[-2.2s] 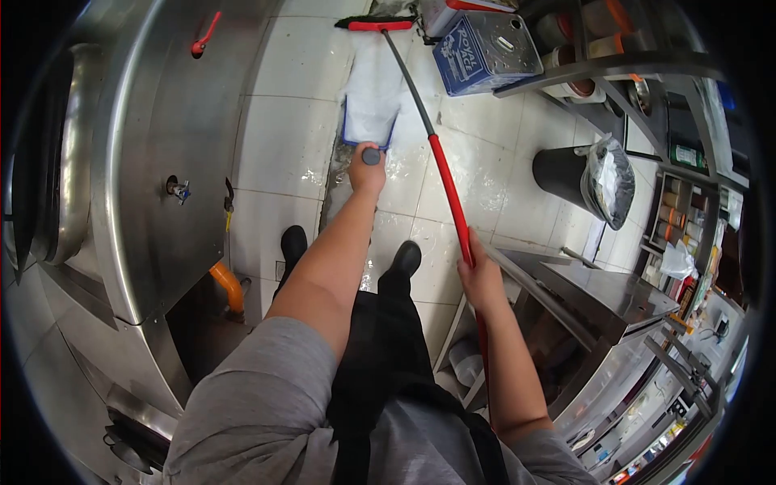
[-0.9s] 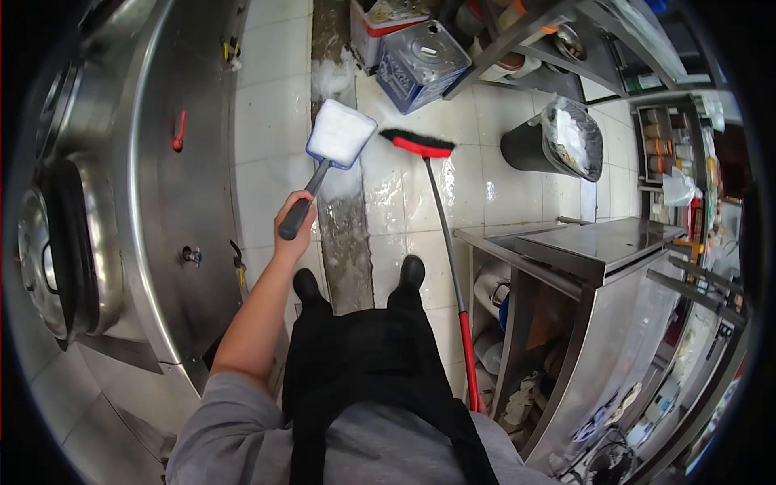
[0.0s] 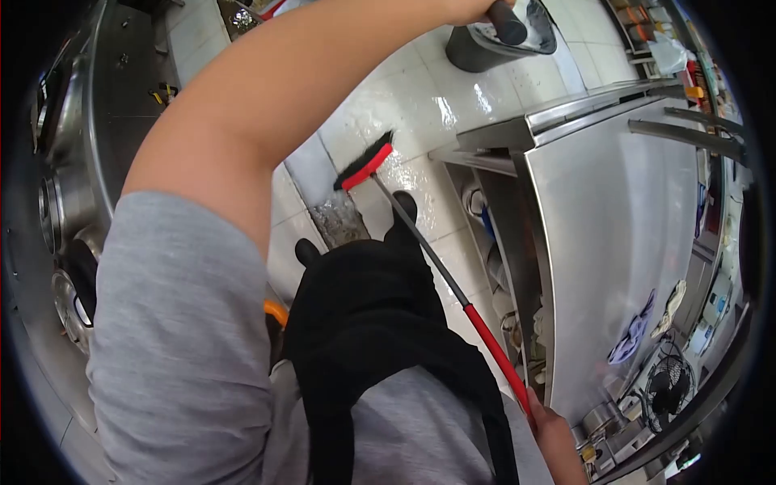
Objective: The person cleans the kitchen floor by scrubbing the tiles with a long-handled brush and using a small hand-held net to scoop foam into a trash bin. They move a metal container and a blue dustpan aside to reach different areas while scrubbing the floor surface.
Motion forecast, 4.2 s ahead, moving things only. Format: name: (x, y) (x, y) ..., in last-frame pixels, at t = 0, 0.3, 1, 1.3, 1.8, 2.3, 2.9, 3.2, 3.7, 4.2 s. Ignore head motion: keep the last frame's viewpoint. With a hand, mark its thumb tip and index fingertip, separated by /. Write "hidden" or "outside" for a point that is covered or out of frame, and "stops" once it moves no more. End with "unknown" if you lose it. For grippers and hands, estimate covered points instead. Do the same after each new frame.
red long-handled floor brush: (469, 309) (461, 318) (417, 296) (418, 298) (402, 244) (254, 126) (308, 169) (321, 193) (372, 256) (368, 182)
blue dustpan with gray handle: (504, 19) (469, 55) (436, 19) (263, 37) (236, 212) (278, 195) (285, 177) (280, 173) (281, 177) (285, 185)
left hand: (487, 15)/(494, 9) (469, 36)/(470, 35) (432, 18)/(440, 21) (247, 88)/(246, 79) (244, 253)/(239, 250) (276, 212)/(273, 211) (280, 193)/(278, 192) (277, 183)/(273, 182) (273, 181)/(270, 180) (289, 234)/(285, 231)
right hand: (528, 426)/(532, 391) (527, 404)/(518, 375) (476, 377)/(468, 351) (479, 382)/(474, 357) (475, 370)/(472, 334) (315, 172)/(310, 144) (369, 241)/(361, 210) (383, 278)/(376, 245) (439, 357)/(430, 323) (423, 284)/(423, 246)

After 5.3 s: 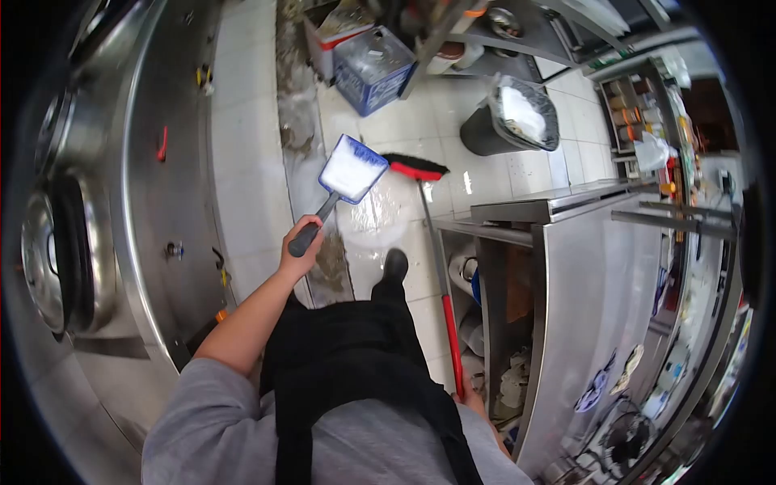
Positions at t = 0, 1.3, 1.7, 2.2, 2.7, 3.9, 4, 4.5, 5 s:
red long-handled floor brush: (446, 298) (497, 300) (487, 333) (392, 423) (370, 434) (375, 406) (392, 423) (445, 394) (424, 266)
blue dustpan with gray handle: (352, 171) (619, 125) (302, 357) (282, 450) (279, 462) (286, 431) (291, 424) (312, 413) (309, 389)
left hand: (321, 233)/(320, 227) (559, 161)/(574, 157) (290, 385)/(286, 380) (294, 462)/(289, 460) (296, 477)/(293, 476) (315, 457)/(310, 457) (320, 452)/(316, 453) (334, 433)/(328, 434) (319, 410)/(314, 410)
right hand: (455, 399)/(469, 368) (512, 385)/(525, 352) (549, 397)/(548, 374) (484, 427)/(450, 423) (409, 411)/(397, 414) (496, 430)/(448, 428) (527, 460)/(488, 460) (543, 399)/(525, 384) (585, 263)/(569, 229)

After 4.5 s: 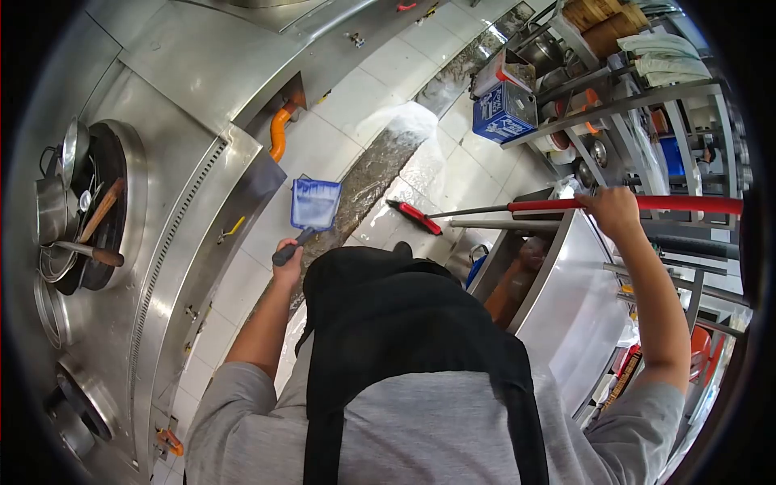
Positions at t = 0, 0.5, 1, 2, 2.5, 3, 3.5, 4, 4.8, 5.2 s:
red long-handled floor brush: (512, 207) (548, 130) (507, 75) (499, 104) (487, 155) (514, 195) (496, 232) (494, 236) (471, 230) (503, 169)
blue dustpan with gray handle: (314, 206) (321, 203) (386, 140) (429, 110) (429, 112) (456, 98) (575, 137) (592, 185) (449, 85) (345, 153)
left hand: (301, 248)/(296, 243) (312, 218)/(309, 213) (392, 143)/(390, 137) (450, 102)/(447, 100) (446, 99)/(444, 96) (458, 85)/(460, 82) (574, 115)/(578, 113) (583, 191)/(583, 192) (446, 91)/(449, 87) (356, 153)/(358, 145)
right hand: (592, 209)/(581, 199) (614, 161)/(610, 147) (524, 115)/(524, 111) (514, 146)/(517, 142) (512, 214)/(516, 200) (512, 269)/(517, 257) (471, 291)/(485, 281) (464, 293)/(480, 284) (474, 311)/(483, 292) (520, 243)/(528, 221)

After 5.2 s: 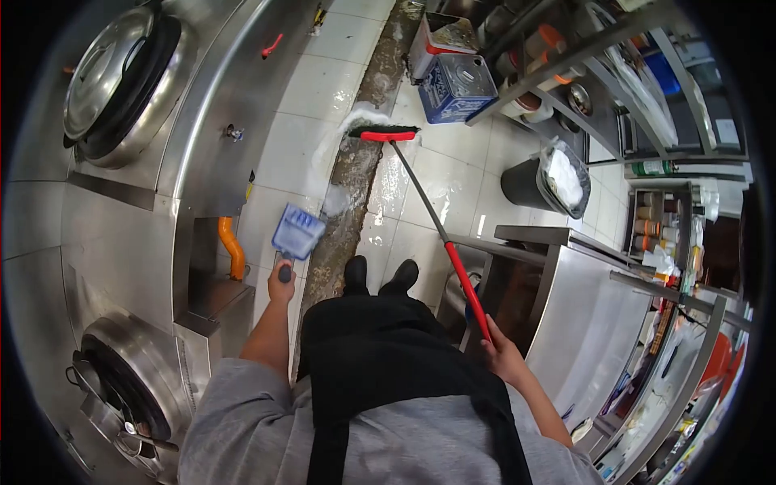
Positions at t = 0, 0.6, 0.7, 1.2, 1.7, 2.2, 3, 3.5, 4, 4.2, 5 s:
red long-handled floor brush: (450, 245) (413, 125) (408, 128) (418, 158) (437, 164) (402, 185) (392, 161) (352, 92) (415, 92) (445, 88) (434, 54)
blue dustpan with gray handle: (297, 233) (326, 209) (331, 198) (353, 159) (342, 159) (275, 212) (278, 240) stops
left hand: (292, 271)/(290, 264) (326, 234)/(324, 229) (334, 220)/(330, 215) (360, 169)/(357, 164) (338, 172)/(336, 169) (281, 239)/(276, 234) (250, 268)/(247, 275) (292, 275)/(276, 292) (345, 243)/(325, 233) (340, 215)/(327, 205) (336, 273)/(326, 257)
right hand: (483, 340)/(490, 310) (438, 186)/(444, 173) (434, 189)/(440, 176) (441, 233)/(447, 214) (463, 247)/(469, 226) (455, 281)/(455, 246) (482, 201)/(465, 183) (409, 134)/(407, 119) (476, 134)/(463, 120) (514, 136)/(503, 125) (491, 116)/(474, 88)

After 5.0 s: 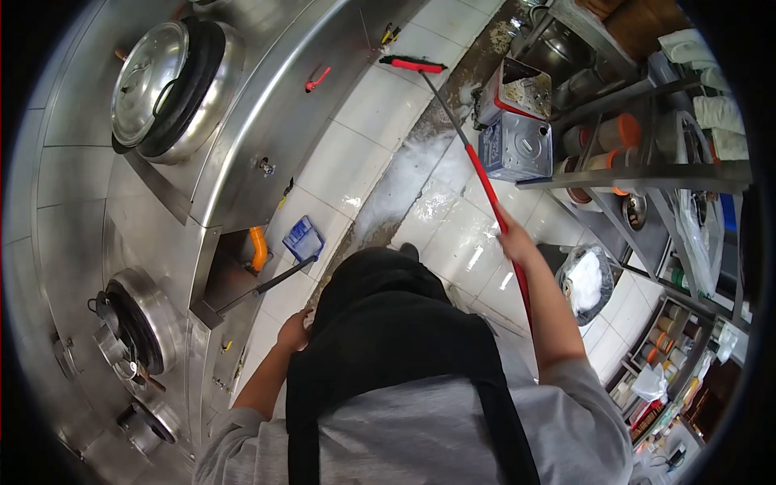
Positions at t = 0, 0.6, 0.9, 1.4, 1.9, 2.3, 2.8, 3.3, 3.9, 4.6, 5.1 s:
red long-handled floor brush: (469, 148) (467, 167) (472, 230) (311, 349) (244, 428) (237, 424) (235, 413) (238, 403) (244, 391) (255, 362) (287, 309)
left hand: (313, 327)/(311, 310) (308, 350)/(304, 338) (322, 316)/(323, 304) (343, 345)/(345, 332) (273, 389)/(268, 391) (267, 379)/(267, 388) (271, 374)/(268, 379) (269, 373)/(262, 375) (285, 374)/(277, 371) (336, 349)/(323, 350) (385, 310)/(366, 309)
right hand: (501, 237)/(498, 200) (515, 247)/(507, 213) (571, 321)/(569, 301) (324, 405)/(327, 387) (231, 448)/(214, 433) (178, 466)/(178, 445) outside outside unknown

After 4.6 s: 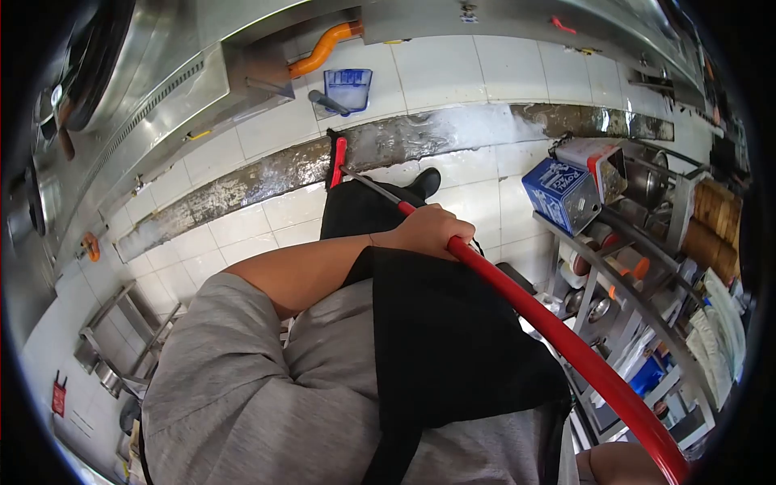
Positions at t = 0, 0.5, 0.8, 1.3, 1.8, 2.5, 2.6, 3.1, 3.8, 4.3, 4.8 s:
red long-handled floor brush: (405, 209) (583, 205) (617, 204) (644, 213) (656, 222) (640, 164) (637, 159) (609, 211) (621, 261) (647, 266) (639, 268)
left hand: (470, 255)/(449, 245) (537, 252)/(527, 238) (556, 247)/(550, 237) (583, 250)/(578, 241) (600, 252)/(596, 246) (658, 168)/(648, 166) (654, 163)/(644, 161) (625, 229)/(619, 220) (559, 258)/(556, 243) (593, 283)/(597, 274) (583, 290)/(583, 281)

